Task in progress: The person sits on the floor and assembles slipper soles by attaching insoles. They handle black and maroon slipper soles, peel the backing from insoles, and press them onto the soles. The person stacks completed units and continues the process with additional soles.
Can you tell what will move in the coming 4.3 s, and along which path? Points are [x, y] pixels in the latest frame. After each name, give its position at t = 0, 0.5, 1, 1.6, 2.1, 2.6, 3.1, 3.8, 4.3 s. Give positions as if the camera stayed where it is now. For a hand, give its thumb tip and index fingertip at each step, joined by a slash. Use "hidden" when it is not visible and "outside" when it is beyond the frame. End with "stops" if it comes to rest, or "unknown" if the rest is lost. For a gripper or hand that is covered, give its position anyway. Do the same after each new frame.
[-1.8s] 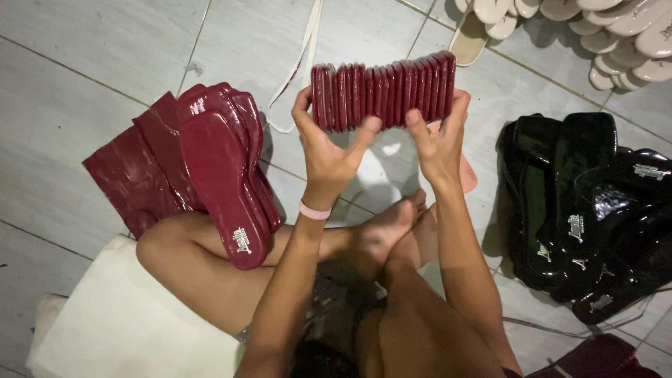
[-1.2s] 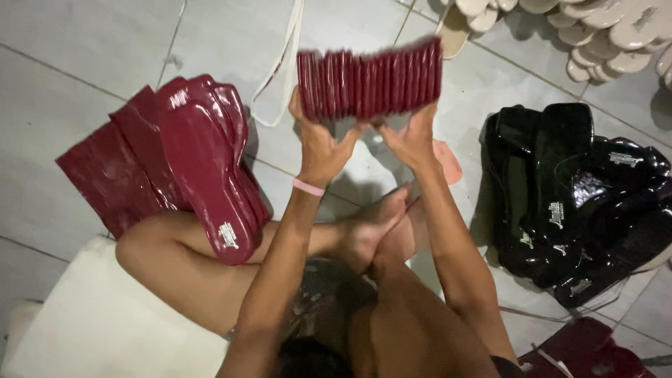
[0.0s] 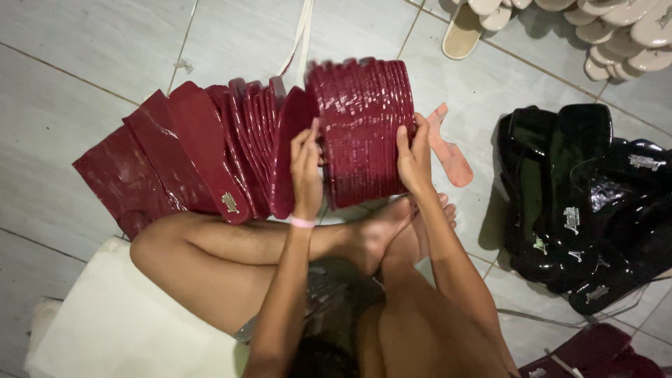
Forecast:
stack of maroon soles: [362, 131] [386, 125] [379, 127] stops
orange template piece: [445, 147] [450, 134] [451, 152] [371, 168] [357, 154] [348, 154] [350, 156] [372, 160] [366, 153]
left hand: [317, 145]/[315, 122] [392, 139]/[386, 119] [353, 163]/[345, 148] [392, 226]/[389, 167] [390, 224]/[390, 170] [395, 222]/[393, 172] [395, 221]/[391, 173] [395, 221]/[389, 188] [399, 220]/[399, 174]
right hand: [401, 129]/[412, 115] [438, 151]/[470, 127] [449, 170]/[455, 173] [413, 178]/[416, 170] [410, 193]/[409, 160] [409, 193]/[409, 162] [409, 191]/[407, 159] [443, 149]/[431, 152] [410, 212]/[415, 155]

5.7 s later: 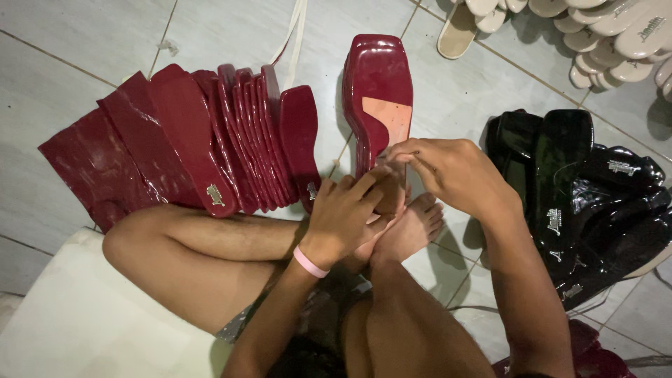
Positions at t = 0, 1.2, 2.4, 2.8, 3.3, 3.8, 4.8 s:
orange template piece: [394, 143] [381, 135] [391, 150] [388, 148] [389, 147] [389, 148] [391, 140]
glossy maroon sole: hidden [385, 119] [473, 99] stops
left hand: [389, 217]/[380, 188] [391, 182]/[368, 158] [379, 217]/[385, 165] [385, 219]/[383, 159] [390, 216]/[385, 154] [388, 217]/[385, 158] [381, 214]/[378, 191]
right hand: [409, 161]/[392, 152] [409, 181]/[415, 164] [401, 201]/[403, 165] [401, 200]/[404, 159] [401, 199]/[402, 159] [400, 198]/[401, 159] [402, 155]/[393, 151]

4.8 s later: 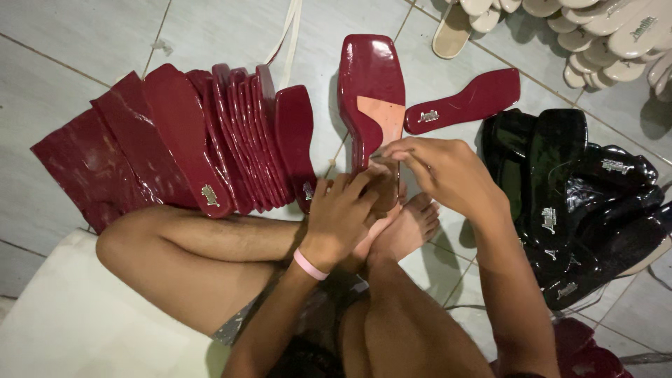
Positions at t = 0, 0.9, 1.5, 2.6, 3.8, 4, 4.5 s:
left hand: [378, 214]/[375, 192] [392, 213]/[381, 155] [386, 211]/[377, 156] [389, 214]/[381, 161] [383, 211]/[380, 173] [382, 213]/[381, 174] [392, 202]/[377, 160]
right hand: [398, 155]/[390, 151] [418, 151]/[418, 138] [466, 140]/[486, 121] [397, 190]/[398, 161] [393, 155]/[380, 147] [396, 150]/[387, 142] [427, 113]/[414, 109]

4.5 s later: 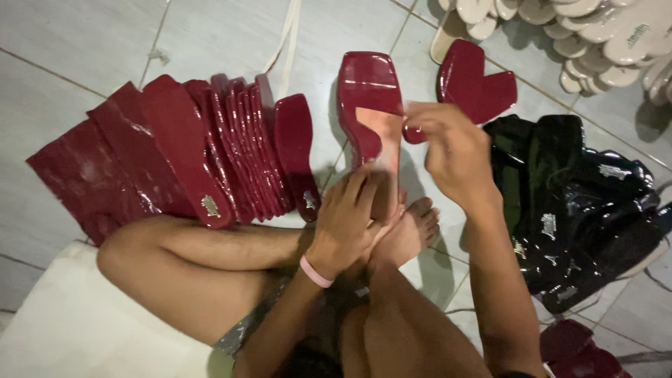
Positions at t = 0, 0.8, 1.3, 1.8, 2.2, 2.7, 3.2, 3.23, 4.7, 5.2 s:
orange template piece: [387, 154] [379, 159] [380, 159] [381, 159] [382, 160] [384, 138] [383, 138] [384, 137] [383, 158] [383, 156]
left hand: [395, 212]/[379, 171] [382, 221]/[370, 163] [378, 227]/[381, 171] [380, 223]/[381, 171] [379, 224]/[380, 172] [373, 222]/[368, 196] [374, 222]/[369, 197] [374, 222]/[369, 197] [381, 224]/[382, 168] [383, 222]/[382, 167]
right hand: [430, 126]/[417, 122] [456, 161]/[475, 142] [393, 214]/[395, 178] [395, 214]/[394, 178] [427, 177]/[426, 166] [388, 173]/[374, 159] [390, 163]/[379, 152] [394, 158]/[382, 148] [428, 173]/[436, 156] [397, 209]/[396, 175]

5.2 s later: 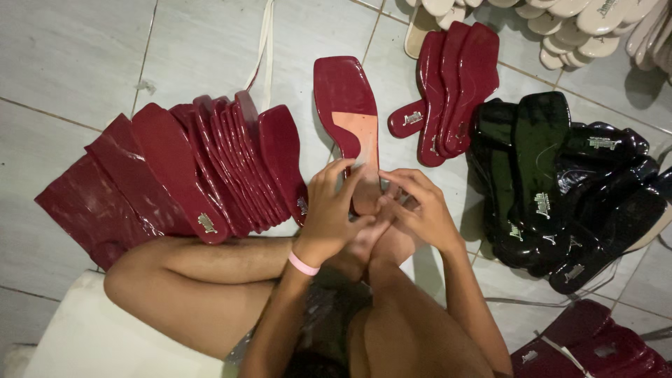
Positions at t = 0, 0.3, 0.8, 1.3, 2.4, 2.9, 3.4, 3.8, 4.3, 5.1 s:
orange template piece: [365, 155] [366, 156] [367, 157] [366, 139] [363, 160] [365, 165] [364, 156] [365, 156] [365, 154] [367, 151]
glossy maroon sole: hidden hidden hidden hidden hidden [407, 116] [432, 90] stops
left hand: [373, 220]/[364, 166] [374, 218]/[364, 164] [370, 218]/[363, 176] [368, 218]/[362, 184] [381, 217]/[357, 169] [386, 226]/[347, 160] [373, 219]/[357, 160] [371, 219]/[363, 164] [374, 216]/[365, 165] [367, 215]/[363, 194]
right hand: [386, 205]/[380, 172] [386, 204]/[380, 171] [425, 153]/[410, 147] [367, 164]/[356, 156] [403, 128]/[397, 128] [433, 145]/[434, 141] [391, 197]/[388, 167] [384, 203]/[382, 174] [384, 203]/[382, 173] [393, 158]/[384, 153]

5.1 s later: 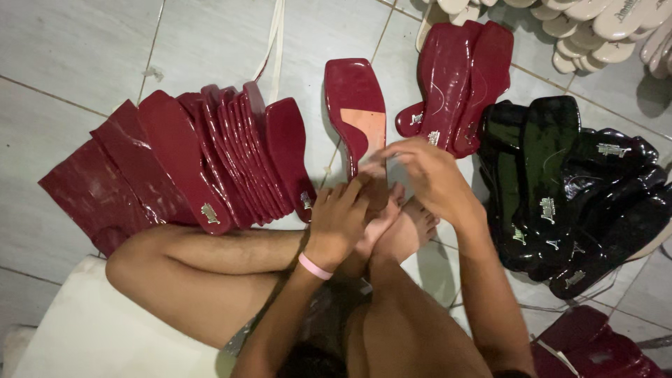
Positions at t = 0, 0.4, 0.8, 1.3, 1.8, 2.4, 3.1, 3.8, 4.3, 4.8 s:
orange template piece: [373, 149] [371, 138] [371, 165] [371, 154] [365, 155] [368, 154] [365, 155] [368, 155] [368, 154] [369, 144]
glossy maroon sole: hidden hidden hidden [365, 124] [472, 90] stops
left hand: [369, 214]/[367, 192] [367, 213]/[367, 182] [373, 215]/[369, 176] [387, 221]/[360, 159] [367, 217]/[358, 161] [367, 218]/[362, 164] [374, 215]/[361, 163] [369, 215]/[366, 165] [371, 214]/[366, 164] [367, 213]/[364, 181]
right hand: [399, 158]/[390, 153] [385, 169]/[368, 154] [369, 129]/[359, 123] [393, 175]/[394, 167] [421, 169]/[425, 153] [381, 206]/[382, 176] [384, 203]/[382, 174] [383, 203]/[382, 175] [385, 203]/[386, 172] [385, 167]/[371, 156]

